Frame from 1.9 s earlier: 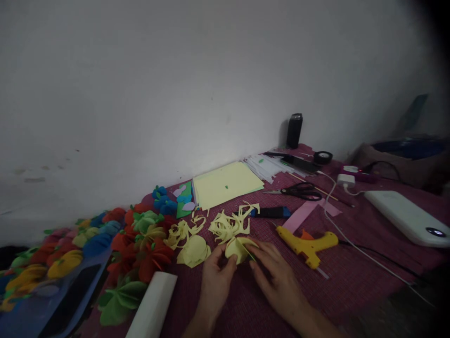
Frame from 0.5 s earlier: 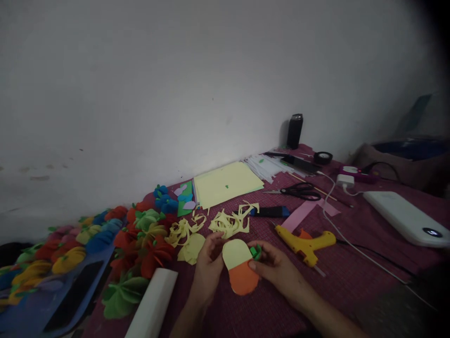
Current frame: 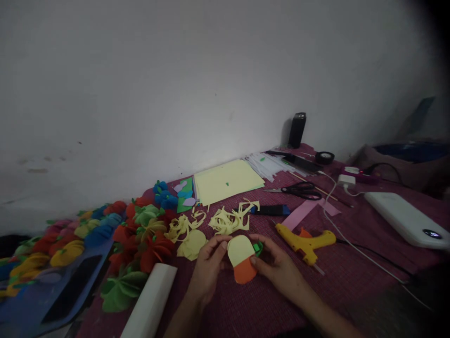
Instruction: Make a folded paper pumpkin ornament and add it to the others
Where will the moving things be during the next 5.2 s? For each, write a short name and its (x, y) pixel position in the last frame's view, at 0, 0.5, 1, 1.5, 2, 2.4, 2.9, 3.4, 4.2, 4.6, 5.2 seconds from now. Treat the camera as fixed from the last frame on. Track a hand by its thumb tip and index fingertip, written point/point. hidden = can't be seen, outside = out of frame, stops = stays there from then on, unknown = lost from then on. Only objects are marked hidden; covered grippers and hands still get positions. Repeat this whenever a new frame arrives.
yellow and orange folded paper pumpkin: (242, 258) (243, 259) (246, 260) (250, 265) (253, 268) (256, 262) (255, 258) (247, 254) stops
left hand: (227, 242)/(231, 240) (232, 245)/(234, 243) (234, 249)/(233, 243) (236, 250)/(235, 244) (232, 256)/(242, 252) (232, 259)/(241, 249) (238, 266)/(243, 257) (234, 257)/(236, 260) (237, 258)/(238, 261) (231, 248)/(229, 251) (224, 243)/(232, 244)
right hand: (252, 257)/(249, 238) (255, 262)/(247, 239) (254, 267)/(249, 248) (255, 271)/(254, 274) (259, 276)/(259, 277) (260, 271)/(261, 271) (260, 268)/(260, 269) (260, 268)/(254, 265) (259, 250)/(254, 250) (256, 269)/(249, 252) (250, 248)/(249, 252)

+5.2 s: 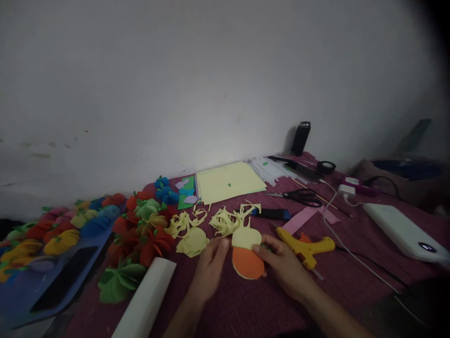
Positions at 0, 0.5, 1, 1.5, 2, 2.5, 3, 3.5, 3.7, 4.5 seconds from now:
yellow and orange folded paper pumpkin: (247, 253) (249, 250) (249, 256) (241, 249) (238, 253) (237, 253) (237, 252) (238, 254) (237, 254) (235, 243)
left hand: (228, 240)/(235, 242) (240, 252)/(246, 243) (240, 252)/(245, 238) (233, 243)/(239, 241) (230, 240)/(235, 241) (231, 241)/(234, 244) (231, 241)/(235, 242) (232, 241)/(235, 244) (232, 242)/(234, 246) (226, 235)/(227, 237)
right hand: (253, 247)/(251, 251) (255, 241)/(254, 248) (257, 242)/(257, 249) (258, 245)/(256, 233) (261, 265)/(256, 249) (253, 273)/(246, 264) (254, 273)/(245, 266) (258, 272)/(250, 275) (256, 270)/(249, 274) (239, 268)/(243, 274)

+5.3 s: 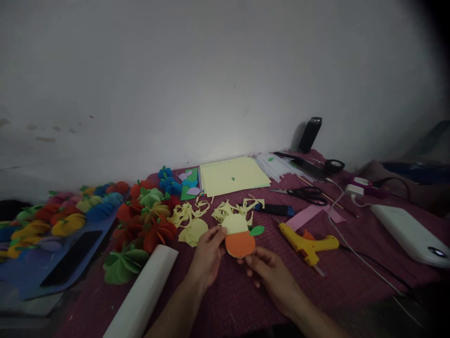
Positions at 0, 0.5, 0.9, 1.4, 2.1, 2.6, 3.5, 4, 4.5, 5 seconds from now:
yellow and orange folded paper pumpkin: (238, 236) (239, 236) (240, 235) (247, 237) (248, 241) (245, 241) (247, 248) (239, 246) (241, 259) (249, 259)
left hand: (229, 228)/(231, 232) (230, 229)/(231, 233) (232, 231)/(227, 223) (246, 250)/(248, 238) (244, 246)/(247, 241) (241, 241)/(243, 246) (243, 242)/(246, 239) (236, 237)/(238, 236) (241, 250)/(242, 248) (238, 260)/(250, 258)
right hand: (244, 255)/(242, 262) (243, 255)/(241, 262) (249, 254)/(246, 257) (255, 248)/(253, 256) (251, 253)/(248, 259) (250, 255)/(247, 261) (250, 250)/(249, 261) (275, 250)/(270, 230) (255, 277)/(248, 260) (280, 287)/(267, 272)

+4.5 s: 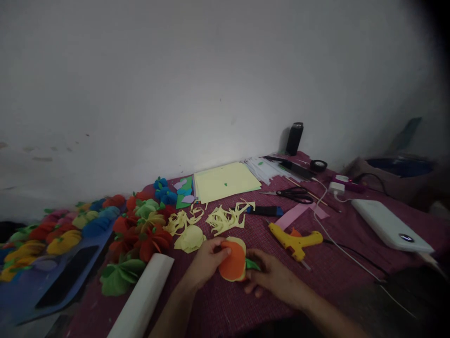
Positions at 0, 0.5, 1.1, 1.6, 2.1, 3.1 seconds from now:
yellow and orange folded paper pumpkin: (233, 260) (241, 260) (242, 259) (241, 263) stops
yellow hot glue gun: (293, 241) (293, 241) (293, 241) (293, 241) (293, 241) (274, 243)
left hand: (232, 251)/(234, 250) (230, 262)/(241, 259) (230, 260)/(239, 260) (226, 275)/(242, 252) (232, 286)/(243, 263) unknown
right hand: (245, 275)/(240, 261) (270, 283)/(257, 270) (266, 286)/(246, 269) (306, 260)/(285, 239) (317, 254)/(291, 234) (280, 256)/(273, 255)

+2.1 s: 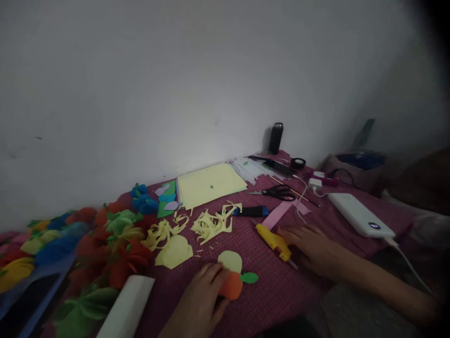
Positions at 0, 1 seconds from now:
yellow hot glue gun: (278, 241) (261, 246)
right hand: (302, 252)/(277, 235) (268, 261)/(261, 260)

